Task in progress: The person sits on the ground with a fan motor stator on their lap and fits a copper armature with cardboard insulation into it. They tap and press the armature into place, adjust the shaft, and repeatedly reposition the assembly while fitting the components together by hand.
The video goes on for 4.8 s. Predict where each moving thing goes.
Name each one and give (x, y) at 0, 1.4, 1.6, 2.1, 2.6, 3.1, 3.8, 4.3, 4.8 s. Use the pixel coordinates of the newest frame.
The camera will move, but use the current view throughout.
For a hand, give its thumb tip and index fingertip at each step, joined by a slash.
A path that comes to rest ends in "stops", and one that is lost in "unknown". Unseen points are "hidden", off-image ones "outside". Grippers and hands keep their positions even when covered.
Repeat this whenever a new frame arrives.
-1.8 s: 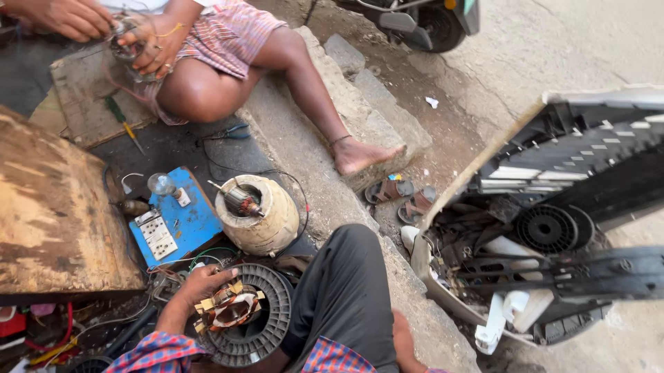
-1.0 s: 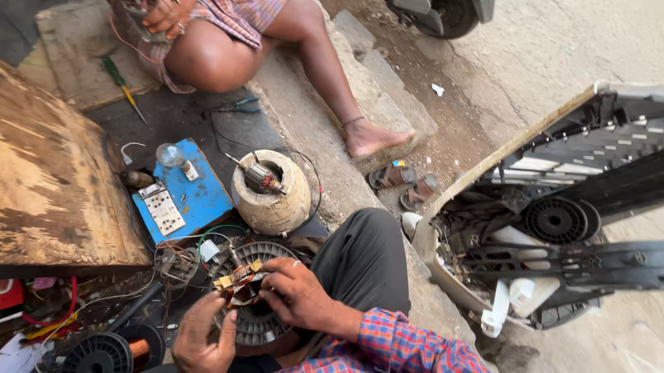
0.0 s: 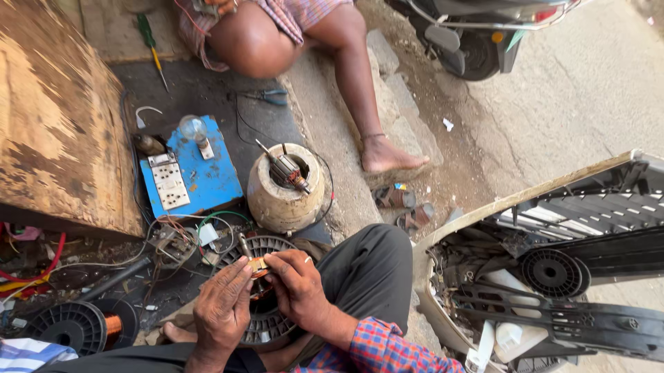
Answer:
motor stator with copper coils and cardboard insulation: (258, 269) (255, 286) (246, 287) (250, 288) (248, 285) (246, 287) (243, 286) (195, 274) (183, 185)
black ribbed plastic spool with metal rod: (261, 294) (255, 294) (251, 291) (251, 293) (251, 293) (251, 293) (250, 298) (209, 288) (200, 229)
left hand: (253, 283)/(251, 268) (259, 302)/(249, 286) (241, 298)/(236, 280) (257, 265)/(252, 262) (259, 301)/(252, 301) (203, 299)/(195, 297) outside outside outside
right hand: (271, 276)/(268, 258) (245, 271)/(232, 277) (242, 270)/(237, 272) (286, 291)/(282, 280) (228, 261)/(226, 254) (271, 214)/(270, 217) (184, 257)/(226, 250) (141, 236)/(163, 231) (190, 188)/(161, 175)

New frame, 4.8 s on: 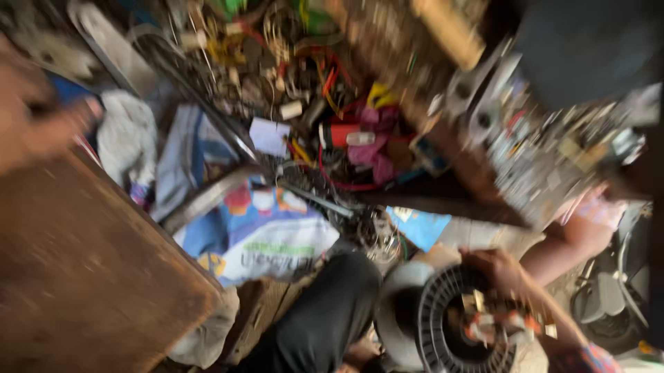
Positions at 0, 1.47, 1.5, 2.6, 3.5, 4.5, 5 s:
motor stator with copper coils and cardboard insulation: (503, 323) outside outside (251, 372) hidden hidden hidden
black ribbed plastic spool with metal rod: (456, 321) outside outside (188, 329) outside outside outside
left hand: (123, 120)/(84, 115) outside outside outside outside/(303, 356) outside/(257, 285) (66, 178)/(219, 124)
right hand: (459, 275)/(450, 244) outside/(528, 350) outside/(537, 351) (355, 177)/(372, 182) outside unknown

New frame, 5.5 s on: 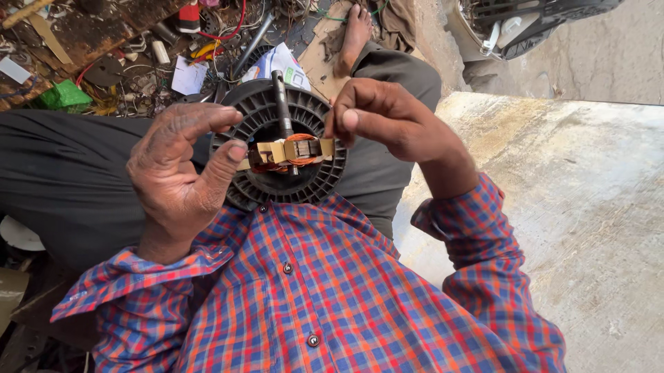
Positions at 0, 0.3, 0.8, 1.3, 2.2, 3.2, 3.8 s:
left hand: (244, 146)/(229, 123) (255, 144)/(238, 121) (278, 160)/(267, 120) (265, 174)/(255, 133) (292, 171)/(284, 168) (294, 173)/(281, 173) (304, 143)/(299, 128)
right hand: (341, 117)/(341, 126) (337, 111)/(340, 114) (349, 140)/(348, 141) (362, 158)/(365, 155) (303, 60)/(306, 57) (304, 74)/(304, 65) (337, 254)/(319, 235)

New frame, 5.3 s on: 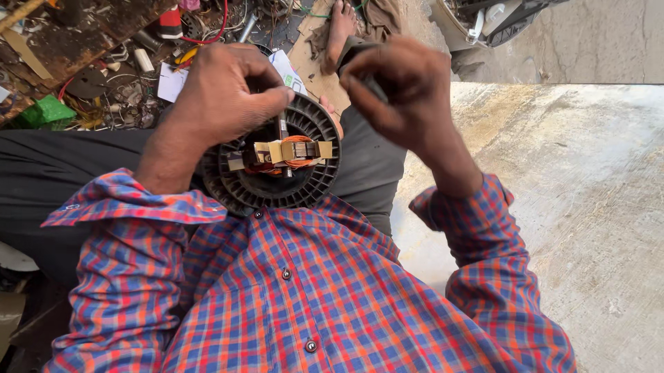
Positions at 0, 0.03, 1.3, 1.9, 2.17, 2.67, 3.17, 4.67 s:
left hand: (283, 95)/(274, 90) (283, 98)/(275, 93) (293, 96)/(288, 95) (293, 117)/(292, 103) (305, 187)/(304, 185) (263, 166)/(239, 135) (272, 180)/(248, 122) (290, 183)/(285, 181)
right hand: (347, 80)/(356, 76) (346, 91)/(355, 87) (388, 120)/(386, 116) (328, 211)/(314, 197) (333, 220)/(311, 208) (320, 40)/(323, 45) (284, 34)/(285, 22) (292, 122)/(291, 112)

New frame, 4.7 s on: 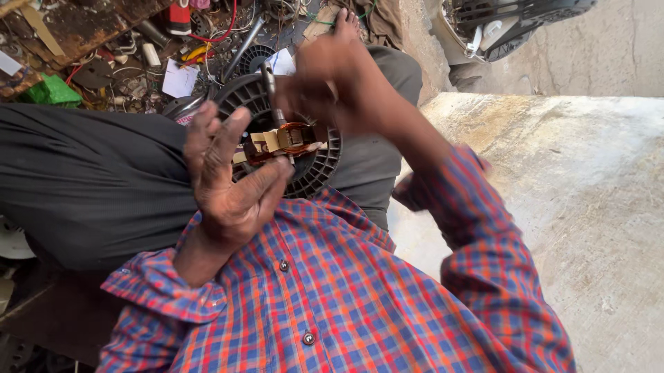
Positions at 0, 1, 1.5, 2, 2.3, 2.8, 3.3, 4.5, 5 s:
left hand: (292, 169)/(287, 166) (292, 162)/(286, 164) (294, 95)/(283, 82) (285, 172)/(285, 166) (311, 98)/(295, 88) (299, 174)/(297, 166) (295, 101)/(284, 91) (292, 188)/(294, 179) (301, 102)/(285, 93)
right hand: (296, 110)/(296, 100) (295, 111)/(292, 100) (344, 121)/(339, 114) (291, 106)/(288, 98) (338, 63)/(345, 58) (309, 141)/(303, 134) (345, 71)/(343, 67) (329, 192)/(315, 180) (337, 42)/(341, 36)

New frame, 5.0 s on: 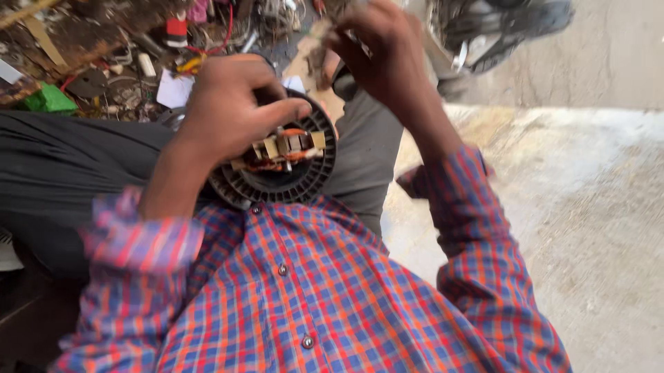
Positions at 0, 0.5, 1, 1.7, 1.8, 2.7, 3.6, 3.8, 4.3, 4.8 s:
motor stator with copper coils and cardboard insulation: (282, 148) (282, 148) (282, 148) (276, 153) (287, 148) (285, 151) (285, 151) (285, 151) (252, 160) (282, 149)
left hand: (296, 113)/(280, 104) (294, 206)/(298, 194) (272, 163)/(262, 162) (286, 184)/(281, 180) (279, 169)/(270, 169) (287, 182)/(298, 172) (285, 117)/(279, 108) (289, 184)/(292, 170) (296, 181)/(289, 177) (298, 109)/(285, 100)
right hand: (330, 57)/(334, 51) (319, 222)/(302, 208) (284, 85)/(289, 79) (303, 129)/(297, 119) (286, 88)/(287, 80) (323, 208)/(324, 199) (322, 186)/(316, 178) (328, 210)/(320, 198) (296, 174)/(287, 162) (335, 73)/(341, 65)

